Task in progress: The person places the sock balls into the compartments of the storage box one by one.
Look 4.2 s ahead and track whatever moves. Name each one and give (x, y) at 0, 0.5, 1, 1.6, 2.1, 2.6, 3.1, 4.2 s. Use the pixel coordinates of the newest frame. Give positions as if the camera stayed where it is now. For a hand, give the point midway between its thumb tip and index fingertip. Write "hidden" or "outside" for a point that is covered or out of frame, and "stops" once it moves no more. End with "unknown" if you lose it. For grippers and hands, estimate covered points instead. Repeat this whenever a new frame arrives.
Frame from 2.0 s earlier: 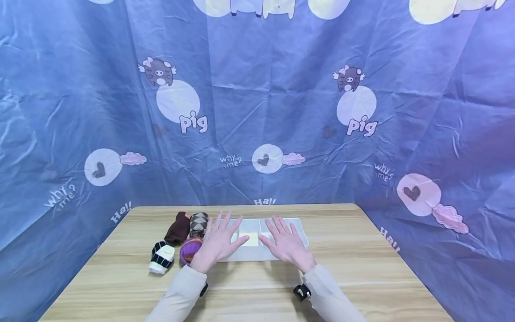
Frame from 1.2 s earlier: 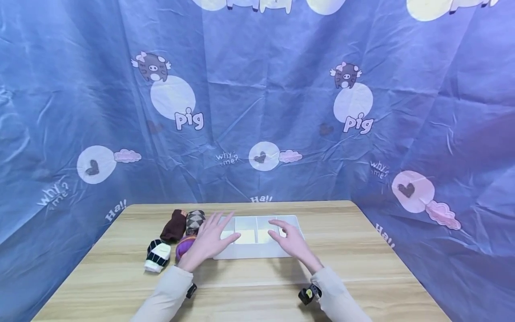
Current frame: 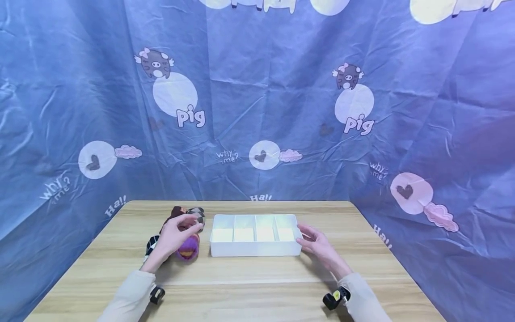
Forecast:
black and white sock ball: (152, 246) (152, 246) (152, 246) (152, 246) (157, 253) (156, 254) (153, 248) (184, 230)
left hand: (202, 224) (186, 227) (168, 232) (163, 244) (164, 250) (163, 251) (159, 246) (187, 227)

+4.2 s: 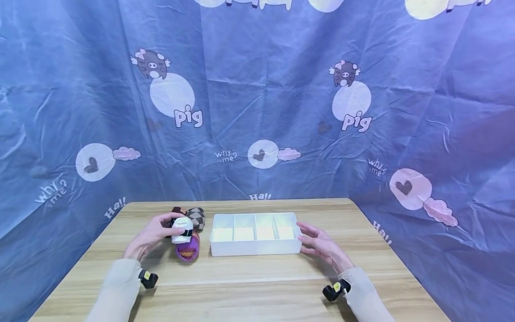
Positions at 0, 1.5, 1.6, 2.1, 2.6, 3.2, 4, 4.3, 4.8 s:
black and white sock ball: (182, 230) (213, 226) (214, 226) (219, 225) stops
left hand: (186, 228) (220, 222) (222, 222) (228, 222) (232, 227) (227, 222) (210, 224) (202, 228) (197, 237)

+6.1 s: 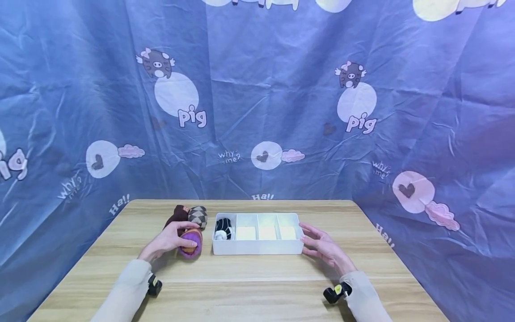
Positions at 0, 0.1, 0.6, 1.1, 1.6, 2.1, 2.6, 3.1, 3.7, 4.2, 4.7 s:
purple sock ball with orange stripe: (190, 243) (191, 240) (196, 232) (204, 225) (215, 222) (227, 222) (233, 224) (241, 224) (247, 225) stops
left hand: (200, 238) (200, 236) (203, 226) (210, 220) (221, 217) (234, 217) (241, 219) (250, 219) (258, 222) stops

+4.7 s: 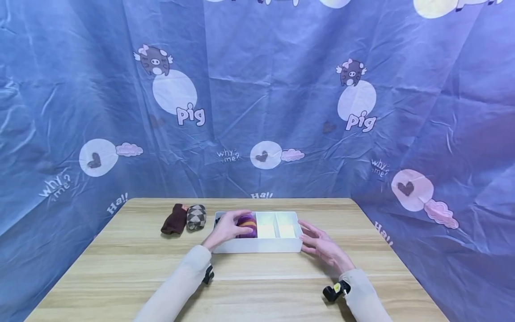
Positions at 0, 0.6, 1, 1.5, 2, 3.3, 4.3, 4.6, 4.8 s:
dark brown sock ball: (175, 220) (175, 220) (175, 220) (175, 220) (175, 220) (176, 217) (177, 215) (185, 212) (191, 211)
left hand: (256, 222) (245, 220) (237, 223) (220, 221) (202, 217) (186, 216) (186, 208) (194, 204) (201, 205)

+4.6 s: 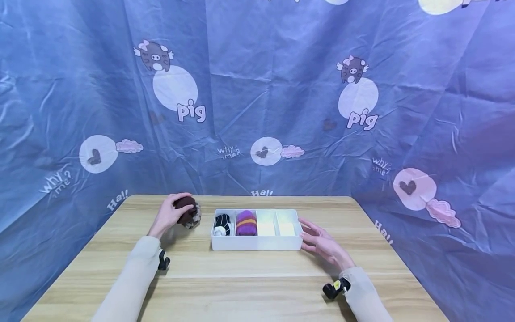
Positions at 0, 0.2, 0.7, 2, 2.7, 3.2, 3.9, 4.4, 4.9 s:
dark brown sock ball: (185, 209) (192, 209) (210, 211) (249, 213) (265, 216) (267, 220) stops
left hand: (195, 202) (201, 202) (217, 203) (259, 212) (276, 213) (279, 216) (277, 221) (263, 212) (248, 207)

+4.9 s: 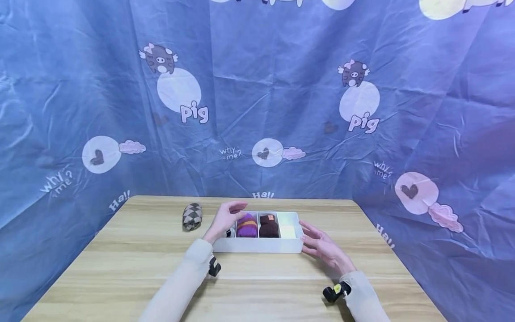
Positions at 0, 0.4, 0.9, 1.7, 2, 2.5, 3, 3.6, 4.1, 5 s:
gray argyle sock ball: (192, 216) (192, 216) (192, 216) (192, 216) (192, 216) (193, 217) (192, 220) (194, 219) (201, 212) (217, 203)
left hand: (250, 210) (237, 209) (221, 206) (197, 205) (197, 207) (201, 210) (203, 216) (204, 213) (208, 206) (221, 196)

